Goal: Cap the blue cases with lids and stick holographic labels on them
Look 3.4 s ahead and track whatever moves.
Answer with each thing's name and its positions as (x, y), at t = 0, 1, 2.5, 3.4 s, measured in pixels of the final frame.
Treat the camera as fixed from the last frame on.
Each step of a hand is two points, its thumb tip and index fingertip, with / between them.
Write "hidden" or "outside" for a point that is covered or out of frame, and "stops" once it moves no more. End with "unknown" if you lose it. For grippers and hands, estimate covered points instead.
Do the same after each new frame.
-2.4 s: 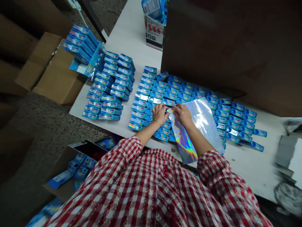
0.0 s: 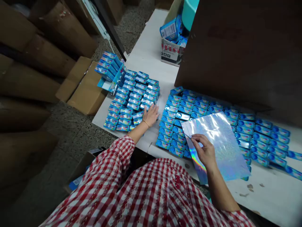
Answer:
holographic label sheet: (215, 147) (215, 147) (213, 147) (216, 159)
holographic label strip: (188, 137) (158, 143) hidden hidden
holographic label strip: hidden hidden (189, 122) (195, 139)
left hand: (158, 113)/(160, 105) (153, 142)/(152, 137) (187, 128)/(186, 123) (181, 124)/(186, 128)
right hand: (193, 140)/(191, 141) (161, 146)/(162, 147) (190, 125)/(187, 121) (202, 139)/(202, 140)

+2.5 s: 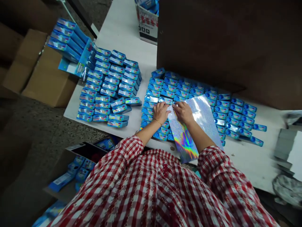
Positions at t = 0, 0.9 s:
holographic label sheet: (194, 128) (193, 136)
holographic label strip: (173, 106) (174, 120)
left hand: (170, 112)/(170, 107) (162, 107)/(168, 111)
right hand: (173, 109)/(171, 106) (181, 119)/(181, 120)

